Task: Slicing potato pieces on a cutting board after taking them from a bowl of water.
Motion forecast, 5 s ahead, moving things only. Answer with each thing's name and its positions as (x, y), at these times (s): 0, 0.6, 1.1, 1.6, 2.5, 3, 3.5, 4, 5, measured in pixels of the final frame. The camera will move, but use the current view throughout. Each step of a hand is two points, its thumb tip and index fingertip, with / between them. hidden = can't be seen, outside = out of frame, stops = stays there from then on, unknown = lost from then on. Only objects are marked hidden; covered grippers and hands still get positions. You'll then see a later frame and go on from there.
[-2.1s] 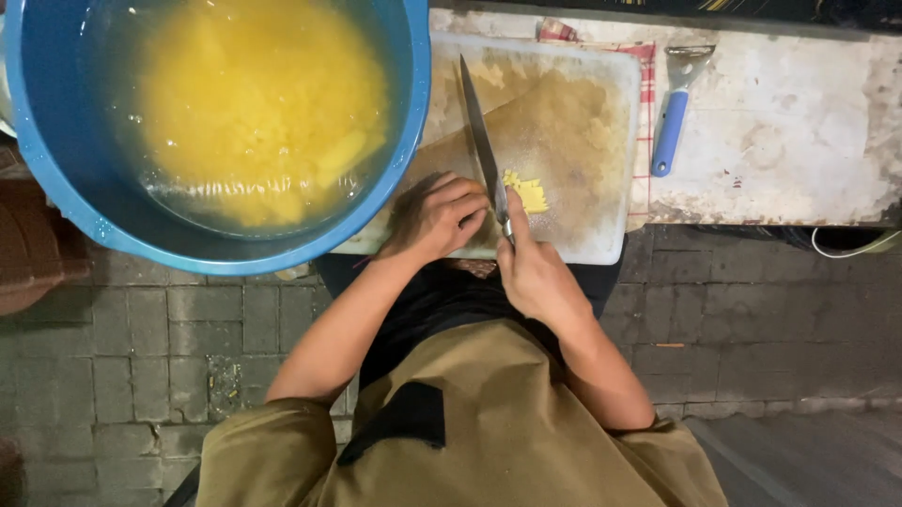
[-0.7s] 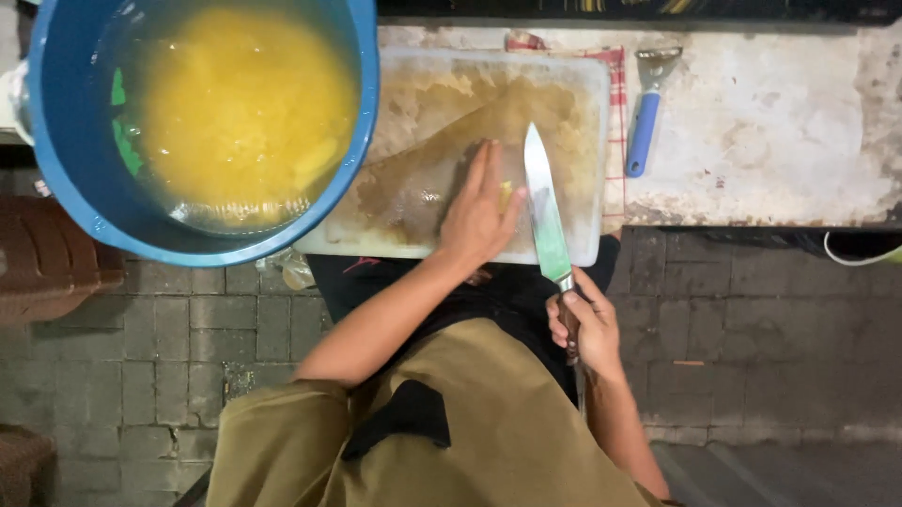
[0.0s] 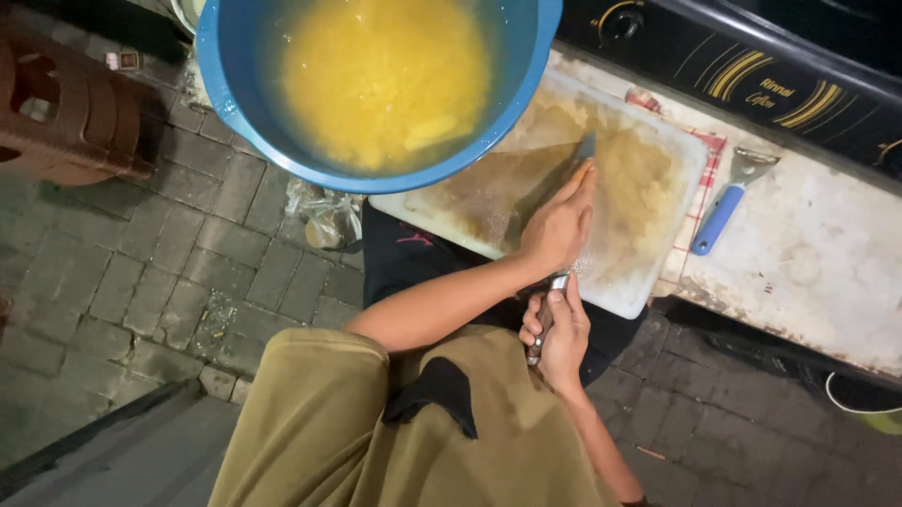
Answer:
chef's knife with brown handle: (561, 268) (482, 191) (626, 237) (587, 243) (571, 242) (585, 241) (591, 246) (591, 244) (638, 264)
peeled potato slice: hidden hidden hidden hidden (419, 76) (417, 70) (394, 56) (398, 48) (600, 169)
left hand: (590, 208)/(597, 169) outside (392, 12)/outside (389, 53)/(390, 4) (418, 105)/(428, 63) (403, 87)/(411, 30) (364, 70)/(377, 39) (393, 69)/(378, 21) (580, 180)/(578, 155)
right hand: (555, 296)/(573, 266) (501, 272)/(503, 220) (620, 316)/(641, 275) (583, 314)/(597, 276) (572, 313)/(586, 275) (583, 313)/(597, 278) (587, 313)/(600, 282) (583, 303)/(586, 284) (614, 325)/(624, 303)

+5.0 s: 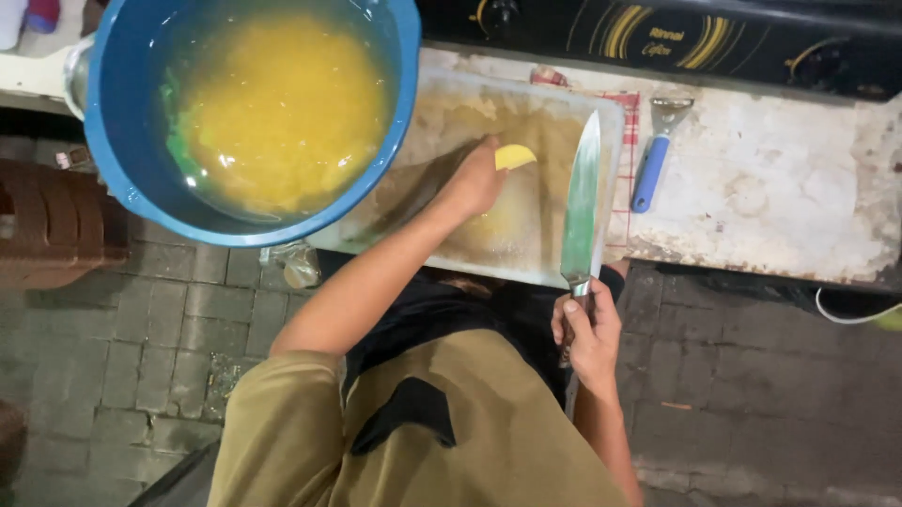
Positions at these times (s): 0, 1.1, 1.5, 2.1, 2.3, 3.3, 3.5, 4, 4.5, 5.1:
chef's knife with brown handle: (578, 237) (549, 225) (565, 218) (540, 227) (530, 226) (526, 233) (530, 232) (537, 227) (560, 226) (558, 232)
peeled potato slice: (513, 156) (498, 160) (498, 160) (513, 177) (515, 190) (510, 215) (509, 213) (509, 213) (516, 229) (513, 219)
left hand: (503, 169)/(497, 145) (452, 190)/(455, 193) (462, 159)/(479, 153) (511, 193)/(502, 176) (520, 202)/(509, 185) (493, 227)/(508, 223) (497, 229)/(509, 223) (504, 229)/(510, 222) (516, 223)/(513, 220) (493, 219)/(502, 207)
right hand: (569, 302)/(574, 278) (544, 292)/(548, 264) (552, 280)/(563, 255) (537, 297)/(550, 261) (538, 302)/(546, 267) (544, 306)/(544, 269) (549, 300)/(548, 267) (553, 298)/(553, 271) (565, 295)/(569, 268) (563, 295)/(567, 270)

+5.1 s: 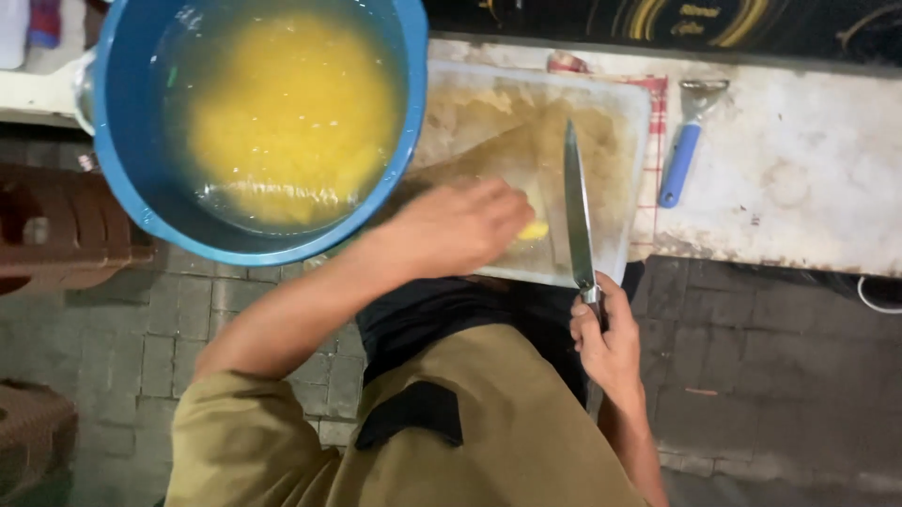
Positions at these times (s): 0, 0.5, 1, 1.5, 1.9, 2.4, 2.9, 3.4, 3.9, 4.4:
chef's knife with brown handle: (579, 237) (561, 241) (560, 244) (556, 242) (548, 239) (546, 241) (586, 232) (537, 237) (530, 230) (515, 205)
peeled potato slice: (531, 228) (301, 80) (307, 79) (304, 81) (316, 94) (308, 102) hidden hidden hidden hidden
peeled potato slice: hidden hidden hidden hidden hidden (280, 60) (510, 187) (520, 219) (520, 214) (514, 219)
left hand: (510, 231)/(520, 218) (312, 100)/(289, 77) (310, 95)/(305, 93) (306, 99)/(291, 99) (331, 113)/(294, 76) (265, 121)/(270, 77) (482, 188)/(493, 185) (516, 229)/(514, 229) (512, 223)/(515, 223) (508, 232)/(510, 228)
right hand: (585, 304)/(589, 276) (567, 307)/(575, 274) (569, 314)/(574, 279) (566, 311)/(572, 278) (560, 310)/(566, 277) (560, 312)/(564, 278) (584, 296)/(603, 260) (557, 305)/(555, 267) (556, 298)/(548, 259) (544, 276)/(539, 235)

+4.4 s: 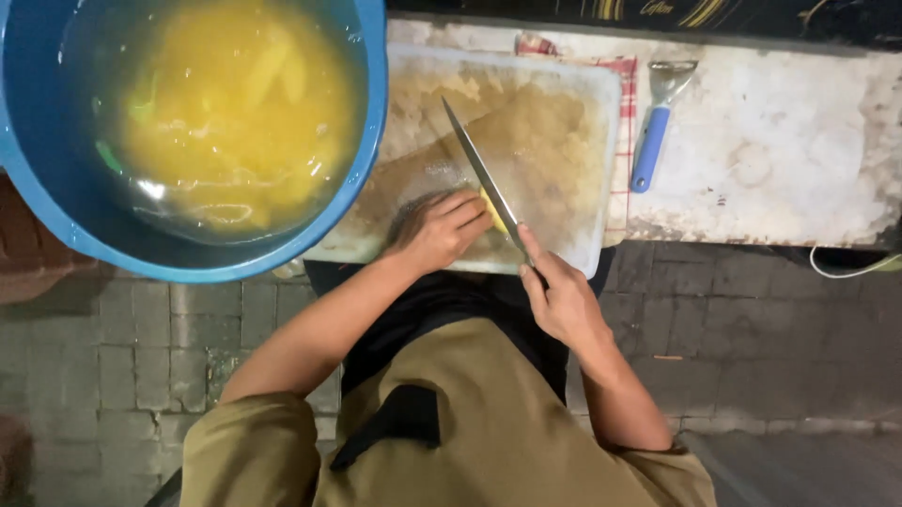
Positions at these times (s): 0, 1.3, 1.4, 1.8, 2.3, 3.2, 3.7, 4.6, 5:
chef's knife with brown handle: (495, 197) (526, 202) (521, 198) (517, 194) (509, 192) (494, 182) (485, 174) (475, 191) (469, 181)
left hand: (489, 225)/(490, 220) (508, 230)/(498, 208) (508, 234)/(506, 207) (503, 216)/(503, 216) (504, 220)/(509, 218) (489, 227)/(490, 222) (481, 222)/(488, 221) (459, 223)/(469, 220) (457, 215)/(459, 220)
right hand: (527, 269)/(520, 228) (544, 274)/(546, 229) (547, 268)/(542, 221) (538, 266)/(532, 217) (527, 266)/(525, 215) (507, 268)/(509, 217) (496, 255)/(497, 202) (482, 273)/(485, 207) (470, 273)/(478, 207)

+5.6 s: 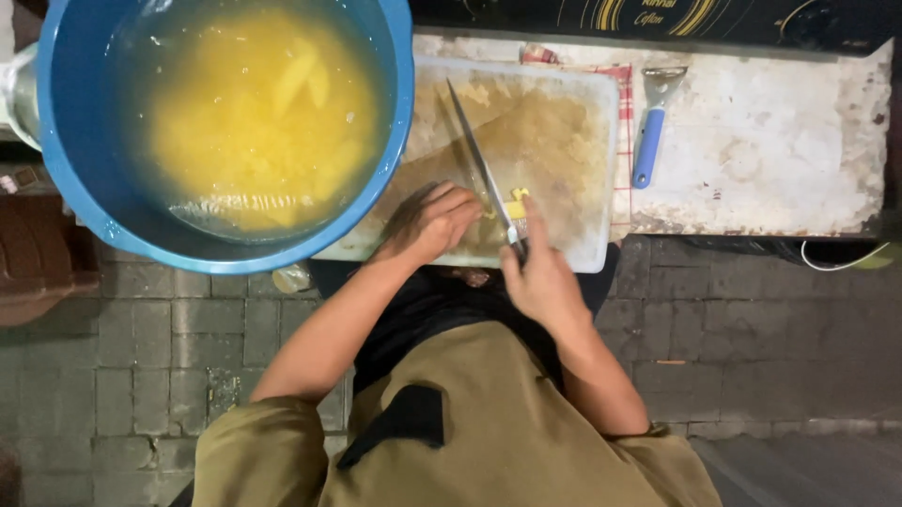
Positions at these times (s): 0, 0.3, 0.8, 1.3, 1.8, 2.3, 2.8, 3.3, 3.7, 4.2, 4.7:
chef's knife with brown handle: (489, 183) (530, 186) (580, 257) (564, 220) (562, 146) (556, 122) stops
brown cloth: hidden hidden hidden hidden hidden hidden hidden hidden hidden outside (814, 130)
peeled potato slice: (516, 204) (527, 205) (524, 206) (522, 207) (522, 194) (525, 189) (526, 176) (527, 177) (522, 179) (528, 183) (525, 186)
left hand: (482, 213)/(477, 213) (519, 227)/(534, 209) (529, 216)/(536, 189) (523, 191)/(520, 155) (533, 194)/(529, 163) (563, 200)/(541, 136) (556, 171)/(544, 124) (557, 171)/(546, 127) (550, 174)/(539, 129) (551, 180)/(544, 138) (550, 186)/(540, 141)
right hand: (505, 254)/(524, 198) (555, 264)/(577, 230) (628, 316)/(634, 291) (577, 276)/(576, 252) (582, 198)/(576, 169) (515, 248)/(515, 255) (507, 177)/(510, 179) (614, 160)/(622, 165) (704, 222)/(710, 237) outside (807, 141)/(884, 100)

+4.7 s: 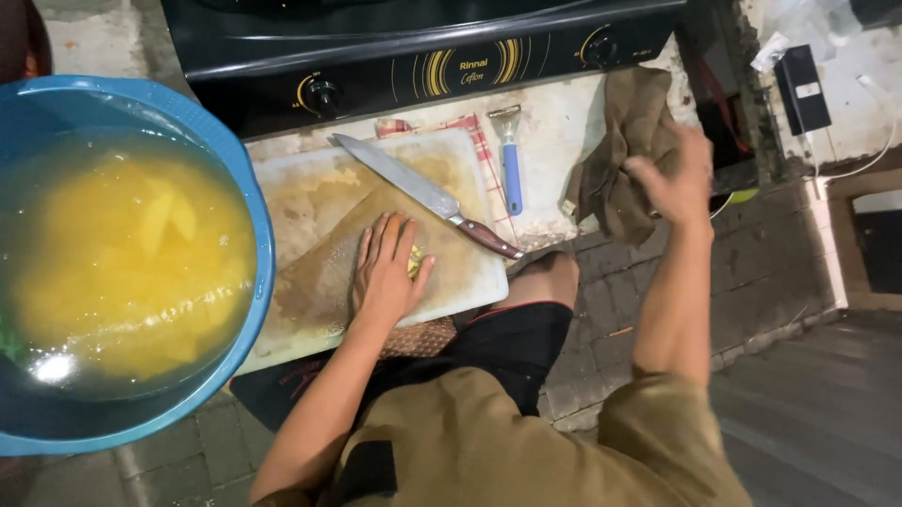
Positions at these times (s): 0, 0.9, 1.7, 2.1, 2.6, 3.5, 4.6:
chef's knife with brown handle: (427, 194) (427, 194) (461, 241) (433, 304) (417, 305) (459, 240) (464, 255)
left hand: (433, 258)/(412, 222) (429, 273)/(400, 229) (409, 280)/(413, 258) (415, 252)/(383, 224) (391, 252)/(370, 222) (103, 207)/(95, 174) (407, 278)/(410, 268)
right hand: (626, 163)/(666, 121) (590, 142)/(607, 112) (501, 287)/(492, 262) (458, 344)/(450, 320) (433, 361)/(423, 329) (494, 322)/(491, 285) (481, 302)/(481, 268)

